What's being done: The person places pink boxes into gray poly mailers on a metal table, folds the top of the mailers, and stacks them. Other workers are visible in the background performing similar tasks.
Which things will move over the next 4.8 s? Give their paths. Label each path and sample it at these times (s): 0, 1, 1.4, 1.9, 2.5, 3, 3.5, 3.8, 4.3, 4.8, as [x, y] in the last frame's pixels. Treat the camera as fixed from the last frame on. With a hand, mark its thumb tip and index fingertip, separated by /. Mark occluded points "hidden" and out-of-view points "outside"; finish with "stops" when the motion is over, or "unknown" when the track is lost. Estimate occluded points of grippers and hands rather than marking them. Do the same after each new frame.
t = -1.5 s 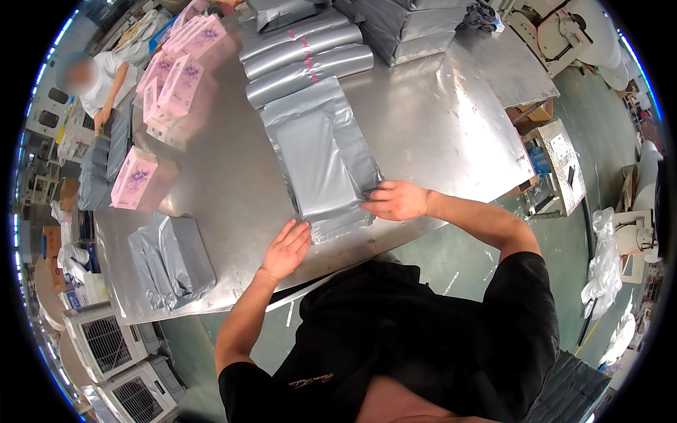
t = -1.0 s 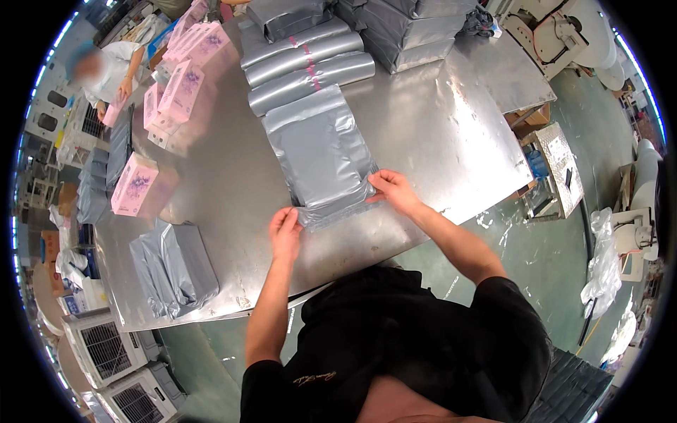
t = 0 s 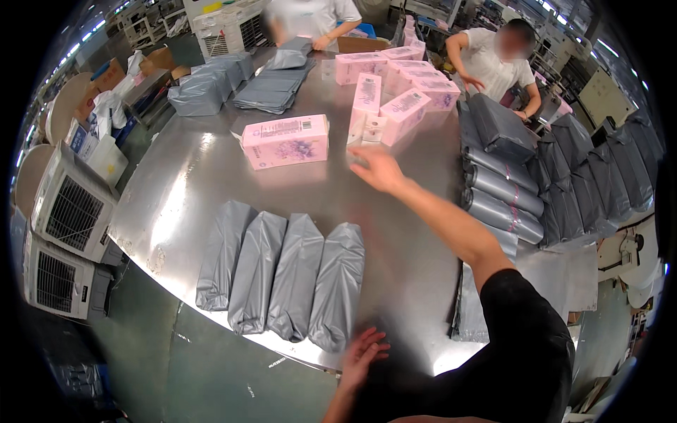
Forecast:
pink floral box: [286, 141] [520, 331] [506, 360] [533, 362] [533, 362] [533, 362] hidden hidden hidden hidden
gray poly mailer: [473, 291] [473, 291] [495, 277] [508, 285] [492, 280] [474, 325] [478, 293] [480, 295] [477, 298] [482, 294]
left hand: [373, 346]/[373, 331] [456, 324]/[459, 316] [451, 309]/[452, 306] [462, 328]/[463, 325] [456, 315]/[456, 307] [425, 360]/[426, 355] [435, 345]/[432, 343] [435, 350]/[435, 345] [423, 352]/[432, 343] [443, 346]/[448, 342]
right hand: [354, 172]/[351, 152] [508, 359]/[505, 336] [486, 375]/[488, 356] [502, 328]/[505, 326] [488, 321]/[492, 317] [479, 369]/[482, 364] [458, 337]/[459, 333] [448, 353]/[449, 342] [476, 416]/[475, 411] [498, 347]/[494, 342]

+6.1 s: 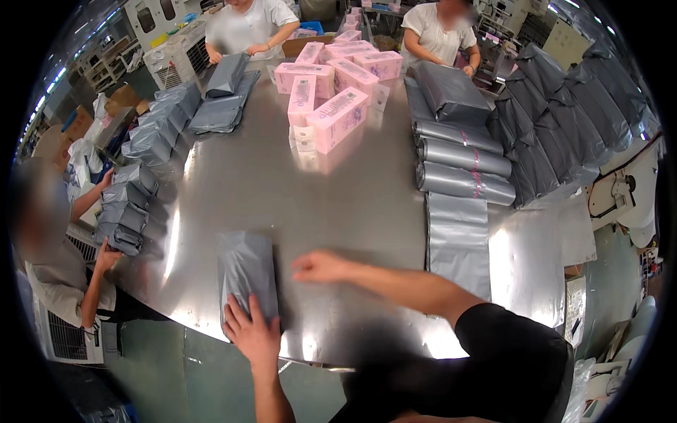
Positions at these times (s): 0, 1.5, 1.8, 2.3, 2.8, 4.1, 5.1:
gray poly mailer: [250, 280] [236, 274] stops
pink floral box: [338, 118] [500, 336] [499, 351] [473, 337] [449, 330] [449, 329] hidden
gray poly mailer: [458, 243] [458, 266] [465, 267] [468, 254] [466, 249] [465, 256] [465, 272]
left hand: [273, 320]/[250, 298] [454, 243]/[445, 221] [439, 260]/[446, 249] [433, 301]/[434, 292] [424, 288]/[429, 281] [427, 308]/[423, 295] [421, 328]/[422, 322]
right hand: [297, 271]/[294, 261] [521, 337]/[514, 325] [519, 354]/[509, 343] [495, 336]/[490, 315] [467, 333]/[474, 309] [471, 308]/[474, 302] [435, 329]/[437, 325]

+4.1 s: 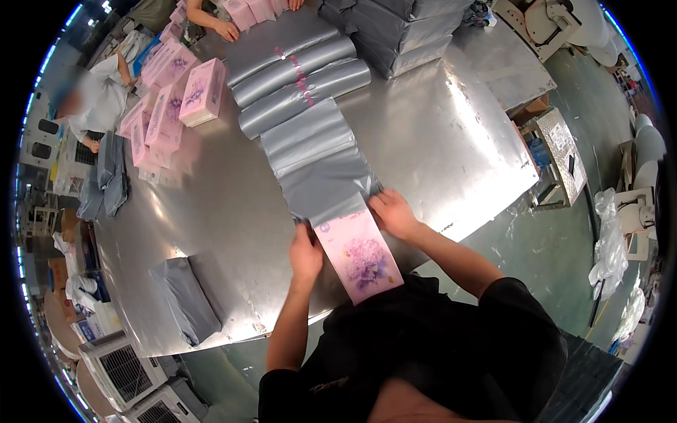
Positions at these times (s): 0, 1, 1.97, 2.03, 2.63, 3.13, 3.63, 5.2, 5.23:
gray poly mailer: [326, 174] [333, 180] [321, 175] [320, 178] [318, 205] [207, 287] [200, 294] [186, 290] [186, 290]
pink floral box: [202, 91] [202, 91] [202, 91] [202, 91] [202, 91] [202, 91] [167, 109] [357, 257] [357, 257]
gray poly mailer: hidden hidden hidden hidden [331, 175] [331, 175] [331, 175] [319, 161] [322, 162]
left hand: [323, 244]/[313, 233] [331, 266]/[330, 257] [313, 258]/[312, 255] [307, 250]/[308, 249] [298, 268]/[293, 252] [214, 332]/[185, 319] [193, 331]/[178, 321] [305, 214]/[302, 211] [304, 211]/[302, 209]
right hand: [377, 220]/[375, 213] [335, 264]/[335, 260] [387, 232]/[382, 227] [382, 219]/[381, 220] [342, 238]/[335, 221] [245, 281]/[241, 267] [199, 99]/[210, 86] [380, 231]/[382, 212] [379, 217]/[381, 201]

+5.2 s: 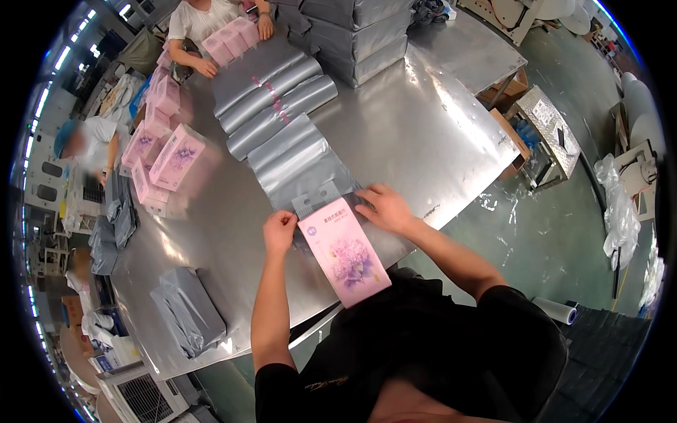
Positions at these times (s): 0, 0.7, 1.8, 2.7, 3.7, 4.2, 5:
gray poly mailer: [303, 171] [306, 182] [310, 197] [305, 190] [206, 295] stops
pink floral box: [178, 157] [178, 157] [178, 157] [178, 157] [178, 157] [189, 172] [351, 255]
gray poly mailer: hidden hidden hidden hidden [293, 190] [293, 190] [304, 173]
left hand: [294, 219]/[292, 217] [319, 253]/[310, 244] [322, 272]/[325, 262] [290, 249]/[294, 250] [222, 331]/[193, 313] [258, 319]/[251, 314] [307, 230]/[306, 223]
right hand: [357, 211]/[358, 197] [364, 227]/[361, 218] [328, 268]/[326, 264] [354, 210]/[355, 211] [241, 210]/[235, 200] [192, 168]/[174, 162] [368, 255]/[368, 234]

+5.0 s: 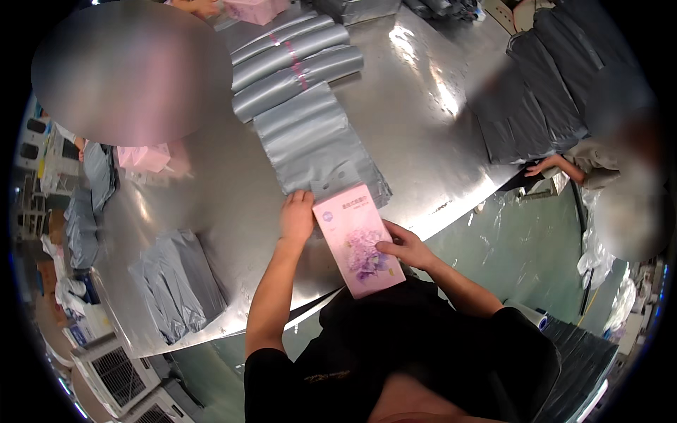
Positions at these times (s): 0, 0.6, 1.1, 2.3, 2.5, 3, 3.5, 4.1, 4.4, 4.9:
gray poly mailer: [315, 146] [318, 140] [322, 174] [325, 181] [322, 177] [321, 171] [315, 167] [234, 252] [198, 266] [196, 271]
pink floral box: [142, 135] [142, 135] [142, 135] [142, 135] [142, 135] [142, 135] [142, 135] [142, 135] [142, 135] [140, 169]
left hand: [310, 208]/[310, 200] [304, 212]/[302, 210] [320, 239]/[308, 229] [316, 258]/[316, 245] [301, 259]/[303, 242] [313, 252]/[316, 248] [302, 223]/[303, 220] [253, 289]/[258, 279] [264, 307]/[274, 300] [258, 278]/[231, 275]
right hand: [380, 243]/[378, 220] [363, 183]/[364, 178] [375, 229]/[369, 220] [360, 264]/[358, 260] [465, 270]/[461, 265] [386, 216]/[374, 214] [357, 191]/[358, 188] [240, 248]/[246, 252] [204, 273]/[212, 251] [165, 171]/[169, 171]

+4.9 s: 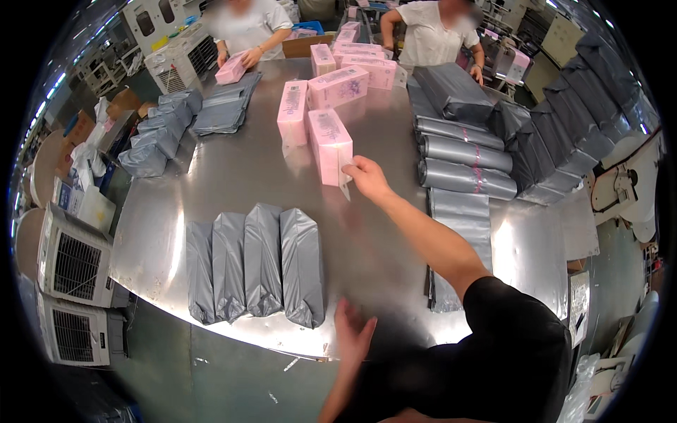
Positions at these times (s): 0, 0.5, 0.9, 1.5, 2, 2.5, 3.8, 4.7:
pink floral box: [330, 145] [471, 332] [496, 325] [453, 325] [453, 325] [453, 325] [453, 325] hidden
gray poly mailer: [461, 238] [461, 238] [461, 238] [470, 240] [472, 246] [463, 234] [463, 248] [457, 258]
left hand: [377, 319]/[347, 300] [442, 334]/[435, 299] [488, 303]/[481, 273] [435, 275]/[433, 272] [443, 291]/[444, 289] [427, 272]/[427, 269] [433, 284]/[433, 274] [426, 313]/[421, 311]
right hand: [352, 169]/[352, 173] [520, 334]/[507, 338] [501, 343]/[501, 313] [485, 311]/[487, 299] [487, 291]/[491, 288] [479, 285]/[483, 276] [475, 290]/[480, 284] [448, 309]/[448, 306]

